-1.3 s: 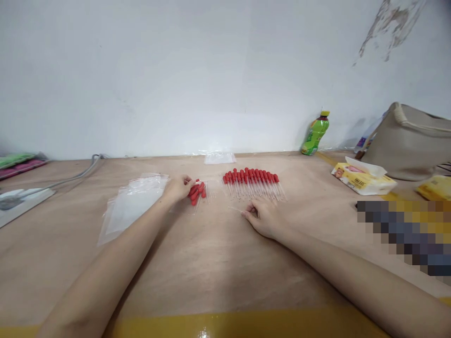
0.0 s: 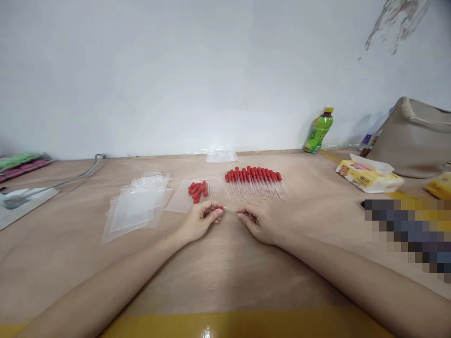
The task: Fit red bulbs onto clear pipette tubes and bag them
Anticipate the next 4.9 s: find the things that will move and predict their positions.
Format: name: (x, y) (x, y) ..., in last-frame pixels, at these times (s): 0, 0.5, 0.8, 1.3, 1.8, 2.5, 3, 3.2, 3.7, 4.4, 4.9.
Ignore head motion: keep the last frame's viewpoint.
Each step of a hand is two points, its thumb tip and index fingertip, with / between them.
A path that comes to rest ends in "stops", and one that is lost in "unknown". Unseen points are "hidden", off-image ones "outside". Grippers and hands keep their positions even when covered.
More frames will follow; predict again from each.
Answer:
red rubber bulb: (218, 207) (222, 218) (218, 212) (219, 219) (220, 213) (256, 172) (260, 172) (261, 172) hidden hidden hidden
clear pipette tube: (234, 211) (235, 218) (235, 212) (235, 219) (235, 220) (259, 183) (262, 185) (262, 185) hidden hidden hidden
red rubber bulb: hidden hidden hidden hidden hidden hidden hidden hidden (195, 197) (193, 194) (213, 211)
clear pipette tube: hidden hidden hidden hidden hidden hidden hidden hidden (227, 187) (235, 206) (235, 207)
left hand: (224, 211)/(224, 211) (226, 220)/(227, 219) (224, 217)/(225, 212) (226, 223)/(227, 220) (222, 217)/(222, 204) (222, 215)/(220, 213) (221, 216)/(221, 213) (221, 216)/(220, 213) (203, 197)/(200, 197) (197, 193)/(195, 192) (216, 214)/(219, 207)
right hand: (241, 216)/(237, 217) (243, 218)/(240, 222) (242, 214)/(241, 216) (239, 217)/(240, 224) (242, 221)/(243, 228) (257, 177)/(255, 178) (259, 178)/(258, 178) (259, 178)/(260, 177) (231, 186)/(232, 190) (239, 208)/(242, 209) (244, 207)/(243, 210)

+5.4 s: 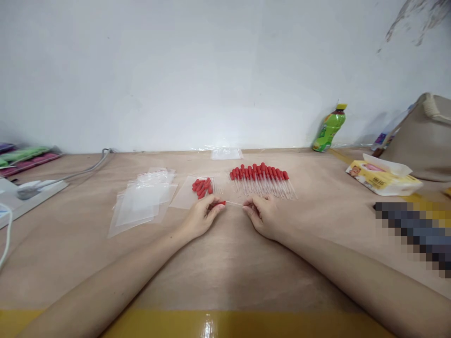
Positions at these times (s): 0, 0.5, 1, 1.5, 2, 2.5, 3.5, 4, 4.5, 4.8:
red rubber bulb: (220, 204) (222, 213) (222, 215) (223, 208) (288, 167) (285, 175) stops
clear pipette tube: (237, 204) (236, 213) (238, 214) (239, 209) (296, 176) (290, 189) stops
red rubber bulb: hidden hidden hidden hidden hidden hidden (198, 192) (217, 199) (220, 203) (222, 205)
clear pipette tube: hidden hidden hidden hidden hidden hidden (228, 188) (241, 205) (242, 205) (238, 205)
left hand: (223, 205)/(223, 207) (224, 214)/(227, 215) (227, 218)/(228, 215) (223, 211)/(224, 203) (207, 196)/(205, 190) (207, 197)/(206, 191) (203, 193)/(203, 190) (217, 200)/(220, 199) (222, 207)/(226, 200) (225, 208)/(228, 204)
right hand: (247, 207)/(245, 209) (245, 211)/(241, 215) (244, 214)/(243, 219) (243, 207)/(244, 215) (294, 175)/(294, 178) (286, 181)/(290, 182) (232, 186)/(234, 190) (249, 211)/(250, 209) (249, 206)/(248, 209) (245, 209)/(243, 211)

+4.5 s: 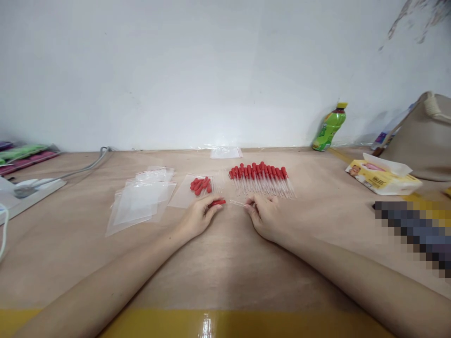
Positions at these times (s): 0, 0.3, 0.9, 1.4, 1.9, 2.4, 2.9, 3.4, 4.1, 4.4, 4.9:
red rubber bulb: (219, 202) (220, 204) (224, 211) (223, 210) (223, 211) (222, 210) (221, 204) (224, 213) (222, 212) (224, 216) (224, 210)
clear pipette tube: (241, 204) (237, 204) (237, 211) (237, 209) (237, 212) (237, 210) (238, 204) (238, 212) (238, 211) (240, 215) (239, 211)
left hand: (221, 206)/(224, 199) (224, 207)/(227, 203) (226, 213)/(229, 214) (226, 212)/(229, 213) (225, 213)/(229, 213) (227, 213)/(228, 211) (224, 206)/(227, 203) (227, 213)/(231, 213) (228, 215)/(229, 214) (230, 219)/(231, 216) (228, 214)/(231, 209)
right hand: (248, 205)/(247, 208) (244, 208)/(242, 210) (244, 210)/(243, 214) (248, 208)/(242, 212) (243, 209)/(241, 220) (243, 210)/(244, 215) (245, 205)/(245, 206) (241, 210)/(242, 214) (241, 210)/(242, 215) (239, 213)/(238, 218) (238, 211)/(238, 219)

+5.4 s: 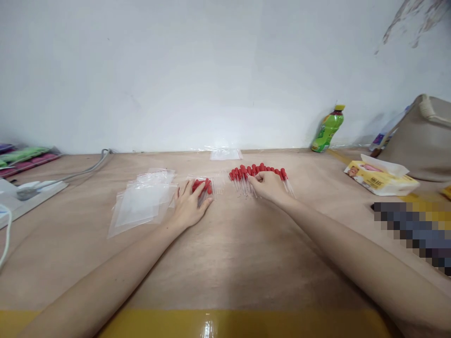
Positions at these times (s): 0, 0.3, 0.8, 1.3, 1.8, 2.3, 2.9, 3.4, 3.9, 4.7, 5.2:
red rubber bulb: hidden hidden hidden hidden (204, 188) (213, 189) (223, 209) (224, 207) (227, 217) stops
clear pipette tube: hidden hidden hidden (225, 191) (241, 215) (245, 207) (242, 209) (240, 208) (240, 217) stops
left hand: (210, 198)/(206, 183) (211, 198)/(208, 183) (211, 199)/(208, 184) (211, 199)/(207, 187) (204, 189)/(205, 183) (207, 196)/(211, 192) (225, 210)/(229, 210) (225, 209)/(226, 210) (227, 217)/(230, 218) (230, 217)/(231, 215) (230, 219)/(232, 216)
right hand: (251, 179)/(254, 188) (243, 175)/(245, 182) (230, 177)/(231, 180) (231, 188)/(233, 193) (245, 214)/(249, 213) (251, 207)/(252, 210) (248, 212)/(242, 210) (245, 213)/(240, 210) (245, 217)/(237, 217) (248, 213)/(245, 218) (242, 214)/(246, 224)

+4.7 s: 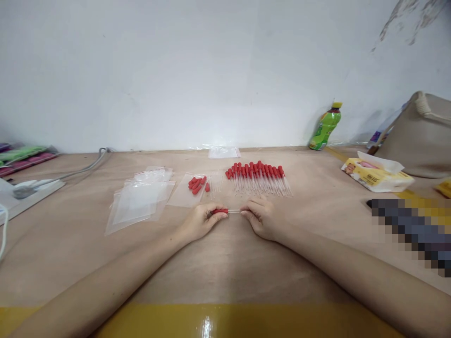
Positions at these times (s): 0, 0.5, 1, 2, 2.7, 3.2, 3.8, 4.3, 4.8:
red rubber bulb: (221, 211) (221, 214) (233, 177) hidden (222, 174) stops
clear pipette tube: (237, 211) (237, 213) (241, 190) hidden (225, 187) stops
red rubber bulb: (208, 188) (208, 188) (208, 188) (208, 188) (205, 187) (209, 193) (216, 200) (214, 199) (220, 212)
clear pipette tube: hidden hidden hidden (220, 182) (228, 202) (225, 214) (233, 199) (231, 202) (234, 211)
left hand: (226, 214)/(228, 213) (226, 216)/(229, 213) (207, 194)/(204, 183) (205, 194)/(208, 185) (206, 194)/(206, 190) (209, 195)/(210, 194) (217, 203)/(220, 200) (218, 202)/(220, 203) (222, 213)/(225, 214)
right hand: (244, 210)/(241, 215) (238, 211)/(242, 221) (241, 191)/(243, 200) (222, 176)/(223, 181) (239, 207)/(240, 213) (233, 214)/(232, 215) (243, 203)/(240, 204) (239, 207)/(236, 209) (243, 210)/(244, 215)

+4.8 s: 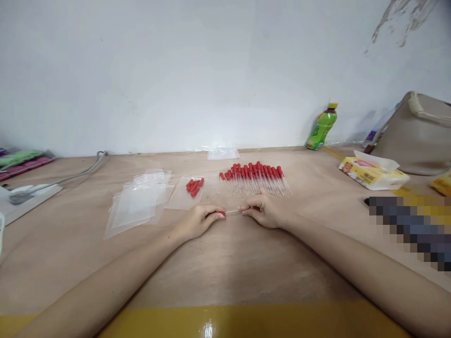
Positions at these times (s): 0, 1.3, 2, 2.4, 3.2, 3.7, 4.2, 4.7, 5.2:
red rubber bulb: (221, 213) (223, 199) (229, 173) hidden hidden hidden hidden hidden hidden
clear pipette tube: (235, 212) (236, 209) (231, 185) hidden hidden hidden hidden hidden hidden
red rubber bulb: hidden hidden hidden (191, 188) (191, 190) (218, 211) (217, 203) (220, 204) (221, 206)
clear pipette tube: hidden hidden hidden (218, 185) (224, 189) (245, 208) (240, 203) (233, 204) (236, 206)
left hand: (223, 214)/(226, 215) (217, 206)/(216, 192) (207, 198)/(202, 187) (207, 198)/(203, 188) (197, 192)/(196, 191) (219, 213)/(219, 207) (220, 206)/(221, 203) (223, 205)/(226, 205) (224, 210)/(227, 206)
right hand: (243, 211)/(244, 216) (237, 208)/(243, 219) (227, 177)/(232, 183) (221, 179)/(224, 182) (233, 192)/(234, 193) (254, 214)/(257, 209) (243, 204)/(244, 207) (239, 207)/(237, 210) (240, 208)/(238, 211)

